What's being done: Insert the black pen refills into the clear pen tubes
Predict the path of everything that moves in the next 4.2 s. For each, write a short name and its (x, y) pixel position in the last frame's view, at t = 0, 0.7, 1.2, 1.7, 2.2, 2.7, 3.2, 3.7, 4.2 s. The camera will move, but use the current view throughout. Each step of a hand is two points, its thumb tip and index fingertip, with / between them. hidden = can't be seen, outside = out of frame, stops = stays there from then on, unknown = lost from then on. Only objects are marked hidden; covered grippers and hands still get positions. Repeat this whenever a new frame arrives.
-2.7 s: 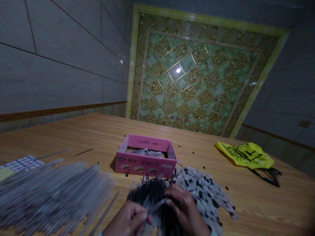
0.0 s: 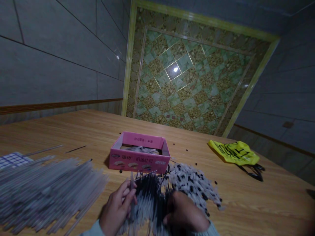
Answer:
clear pen tube: (131, 190) (129, 188) (122, 189) (129, 190) (122, 191) (124, 190) (127, 187) stops
black pen refill: hidden (166, 202) (143, 217) (141, 207) hidden hidden hidden hidden hidden
left hand: (135, 190)/(136, 188) (133, 186)/(134, 186) (126, 184)/(125, 183) (132, 184)/(133, 187) (123, 187)/(125, 183) (124, 188)/(126, 184) (130, 186)/(129, 186) (132, 186)/(130, 185) (132, 185)/(127, 187)
right hand: (170, 222)/(171, 213) (166, 194)/(167, 196) (141, 233)/(147, 225) (142, 210)/(146, 208) (175, 183)/(174, 186) (180, 194)/(176, 191) (147, 194)/(151, 191) (145, 197)/(149, 193) (148, 196)/(148, 195)

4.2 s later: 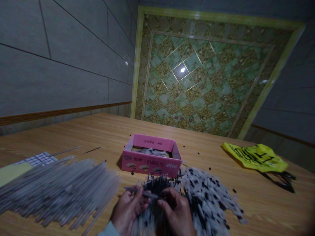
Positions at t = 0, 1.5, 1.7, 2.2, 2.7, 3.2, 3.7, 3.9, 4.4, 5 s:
clear pen tube: (142, 193) (142, 193) (142, 192) (141, 193) (141, 193) (142, 191) (143, 192) (144, 194) (147, 198) (161, 208)
translucent pen cap: hidden hidden hidden hidden hidden hidden hidden (179, 179) (178, 179) (174, 187)
left hand: (145, 188)/(140, 189) (146, 188)/(139, 189) (145, 188)/(138, 189) (146, 189)/(139, 189) (145, 189)/(140, 189) (144, 189)/(147, 189) (144, 188)/(149, 190) (145, 189)/(149, 191) (148, 193)/(154, 196) (160, 210)/(163, 219)
right hand: (161, 201)/(161, 200) (162, 196)/(163, 212) (159, 198)/(161, 208) (157, 201)/(159, 210) (157, 203)/(159, 212) (181, 181)/(178, 181) (181, 181)/(180, 181) (180, 183)/(179, 182) (178, 180)/(176, 180) (178, 184)/(177, 185)

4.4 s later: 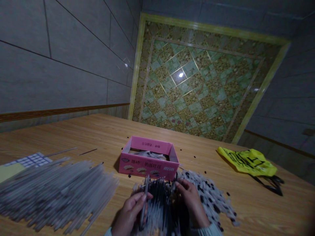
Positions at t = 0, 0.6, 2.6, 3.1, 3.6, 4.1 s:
clear pen tube: (145, 201) (158, 210) (159, 215) (168, 155) (160, 155) hidden
clear pen tube: hidden hidden hidden hidden (113, 195) (122, 180)
translucent pen cap: (175, 182) (171, 190) (166, 198) hidden hidden hidden
left hand: (146, 195)/(151, 199) (158, 213)/(160, 222) unknown
right hand: (175, 183)/(173, 183) (175, 187)/(174, 188) (162, 197)/(166, 203) (178, 156)/(178, 156) (172, 161)/(169, 158) (169, 194)/(165, 189)

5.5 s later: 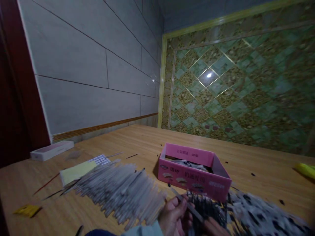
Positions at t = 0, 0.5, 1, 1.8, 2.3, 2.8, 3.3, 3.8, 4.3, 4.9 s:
clear pen tube: (187, 205) (184, 201) (177, 197) (182, 202) (188, 207) (187, 209) (188, 210) (185, 207) (187, 209) (188, 211)
left hand: (187, 199)/(185, 198) (184, 197)/(182, 197) (179, 199)/(177, 196) (184, 203)/(180, 201) (185, 209)/(184, 204) (188, 213)/(186, 205) (189, 213)/(186, 207) (192, 210)/(188, 204) (194, 212)/(188, 206) (193, 213)/(188, 207)

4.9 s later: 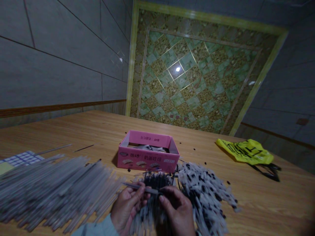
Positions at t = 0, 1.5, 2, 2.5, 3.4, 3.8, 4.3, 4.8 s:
clear pen tube: (141, 189) (142, 190) (143, 191) (143, 190) (141, 189) (141, 192) (146, 200) (150, 200)
left hand: (146, 188)/(143, 185) (148, 189)/(144, 188) (148, 189)/(145, 190) (148, 188)/(145, 189) (144, 185)/(147, 187) (144, 185)/(148, 187) (150, 190)/(155, 197) (152, 195)/(157, 202)
right hand: (161, 196)/(161, 193) (161, 197)/(161, 199) (162, 197)/(164, 212) (161, 198)/(161, 210) (166, 189)/(168, 205) (204, 199)/(198, 197) (191, 188)/(190, 190) (188, 182)/(184, 173)

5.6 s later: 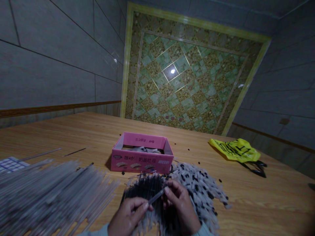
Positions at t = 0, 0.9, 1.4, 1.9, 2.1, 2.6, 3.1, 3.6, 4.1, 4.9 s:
clear pen tube: (151, 201) (154, 203) (158, 180) (151, 149) hidden hidden hidden hidden hidden hidden
clear pen tube: hidden hidden hidden hidden (113, 189) (117, 182) (136, 197) (139, 193) (139, 200) (139, 206)
translucent pen cap: (164, 190) (165, 194) (173, 179) hidden hidden hidden hidden hidden hidden hidden
left hand: (149, 202)/(152, 212) (149, 206)/(149, 219) (133, 183)/(136, 187) (106, 200)/(110, 193) (105, 198)/(110, 193) (117, 181)/(120, 181) (139, 187)/(139, 181) (144, 193)/(145, 195) (144, 192)/(145, 195) (144, 191)/(144, 192)
right hand: (166, 188)/(164, 188) (163, 193)/(162, 198) (177, 179)/(177, 177) (161, 142)/(161, 145) (165, 144)/(164, 143) (178, 182)/(174, 181) (173, 186)/(167, 179) (179, 181)/(174, 175) (160, 184)/(159, 181) (182, 212)/(174, 212)

